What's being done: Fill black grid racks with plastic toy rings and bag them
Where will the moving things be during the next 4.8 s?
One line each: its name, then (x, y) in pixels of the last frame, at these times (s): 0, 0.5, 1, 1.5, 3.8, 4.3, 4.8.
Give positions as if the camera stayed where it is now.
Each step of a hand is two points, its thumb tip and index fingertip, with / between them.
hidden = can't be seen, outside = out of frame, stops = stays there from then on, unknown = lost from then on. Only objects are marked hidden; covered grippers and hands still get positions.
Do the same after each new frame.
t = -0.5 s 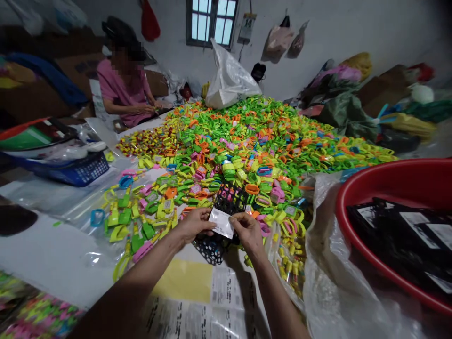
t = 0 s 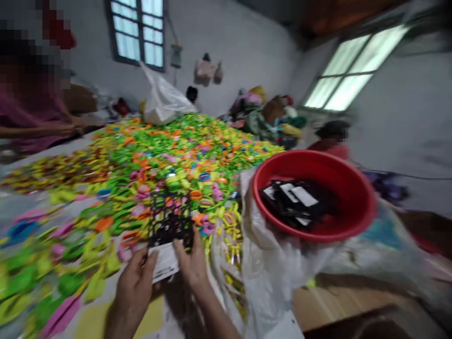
sheet of white labels on yellow backing: (145, 325) (145, 325) outside outside hidden hidden hidden
black grid rack: (169, 231) (294, 200) stops
black grid rack: (150, 269) (150, 269) (150, 269) (150, 269) (228, 252) (279, 221) (314, 199)
white printed label: (164, 262) (294, 218) stops
white printed label: hidden (183, 305) (182, 319) (180, 326) (226, 275) (281, 237) (325, 206)
left hand: (160, 250)/(158, 251) (152, 299)/(155, 284) (166, 311)/(165, 312) (166, 314)/(156, 325) (213, 272)/(207, 258) unknown

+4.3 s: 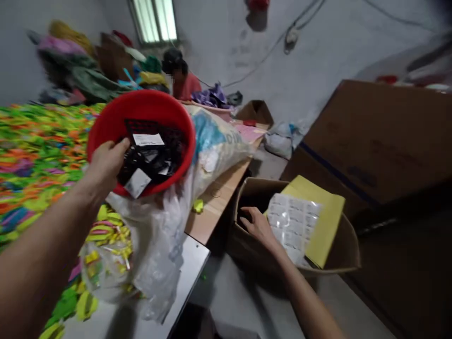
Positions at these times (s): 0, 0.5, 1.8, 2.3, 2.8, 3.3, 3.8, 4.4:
black grid rack: (129, 218) (160, 163) stops
white printed label: (138, 216) (169, 156) stops
right hand: (245, 220)/(242, 213) (254, 236)/(249, 218) unknown

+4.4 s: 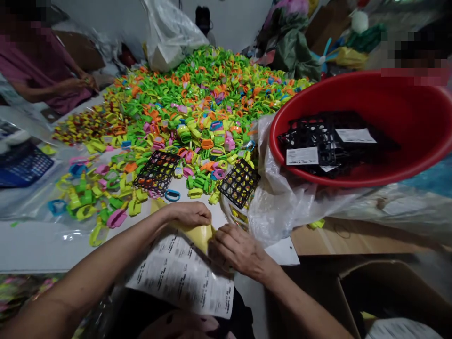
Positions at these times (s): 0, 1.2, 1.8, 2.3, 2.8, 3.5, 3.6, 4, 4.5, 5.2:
black grid rack: (239, 183) (239, 183) (239, 179) (237, 179) (208, 164) (192, 197) stops
white printed label: (218, 252) (217, 272) (232, 187) (230, 191) (203, 182) (196, 209) stops
left hand: (207, 226)/(204, 230) (207, 234)/(203, 240) (228, 175)/(223, 181) unknown
right hand: (219, 247)/(213, 245) (233, 281)/(224, 278) (239, 186)/(237, 189) (241, 191)/(247, 179) (231, 212)/(229, 196) (204, 240)/(201, 237) (205, 240)/(200, 238) (206, 239)/(199, 235) (211, 241)/(201, 234) (210, 240)/(200, 234)

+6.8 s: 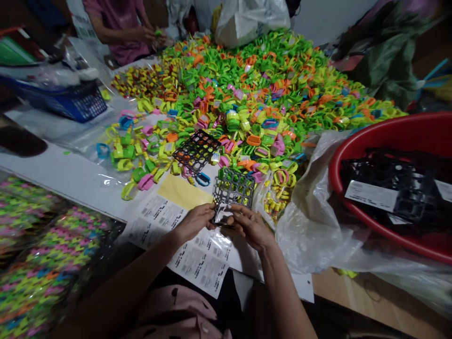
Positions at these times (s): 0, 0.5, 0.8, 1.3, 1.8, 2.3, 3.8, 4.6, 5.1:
black grid rack: (197, 152) (197, 152) (197, 152) (197, 152) (197, 152) (197, 152) (197, 152) (195, 149) (373, 205)
black grid rack: (233, 196) (233, 196) (232, 197) (233, 196) (234, 197) (234, 193) (228, 207) hidden hidden
white printed label: (225, 215) (222, 214) (221, 214) (222, 213) (224, 211) (222, 207) (215, 232) hidden hidden
left hand: (221, 212)/(223, 210) (217, 204)/(218, 213) (218, 207)/(219, 212) (223, 217)/(222, 211) (222, 218)/(221, 212) (221, 213)/(219, 207) (217, 225)/(213, 223) unknown
right hand: (233, 212)/(229, 208) (225, 212)/(222, 210) (223, 211)/(220, 210) (223, 211)/(220, 209) (229, 220)/(220, 208) (231, 222)/(215, 203) (217, 218)/(220, 227) (196, 158)/(203, 149) outside

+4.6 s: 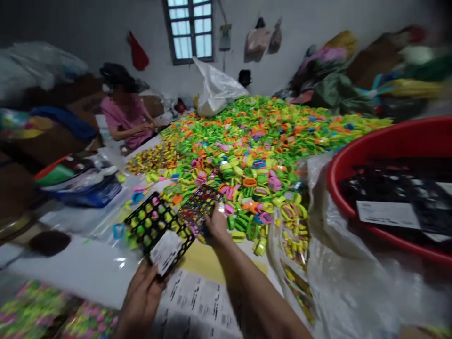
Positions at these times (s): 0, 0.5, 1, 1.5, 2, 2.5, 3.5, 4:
sheet of white labels on yellow backing: (198, 297) (198, 297) (198, 297) (198, 297) (198, 297) (214, 312) (297, 294) hidden
black grid rack: (200, 207) (394, 233) outside outside stops
black grid rack: hidden hidden (256, 185) (299, 174) stops
white printed label: hidden hidden (278, 208) (305, 320) outside hidden hidden hidden
right hand: (202, 215)/(208, 204) outside unknown

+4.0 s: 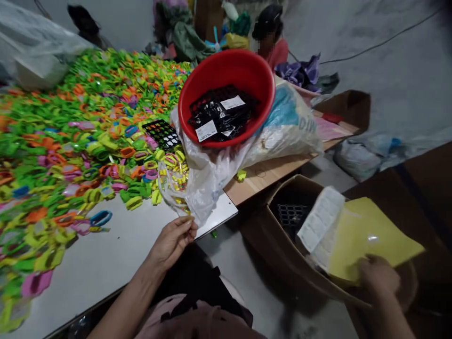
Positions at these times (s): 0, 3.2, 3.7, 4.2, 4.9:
black grid rack: (162, 135) (96, 303) (106, 293) stops
orange toy ring: hidden (9, 257) (54, 243) (88, 244) (99, 251)
yellow toy ring: hidden hidden (35, 280) (22, 254) (77, 267)
left hand: (195, 222)/(192, 219) (51, 295)/(92, 265) (48, 282)/(44, 274) (32, 263)/(31, 259) (89, 270)/(87, 272)

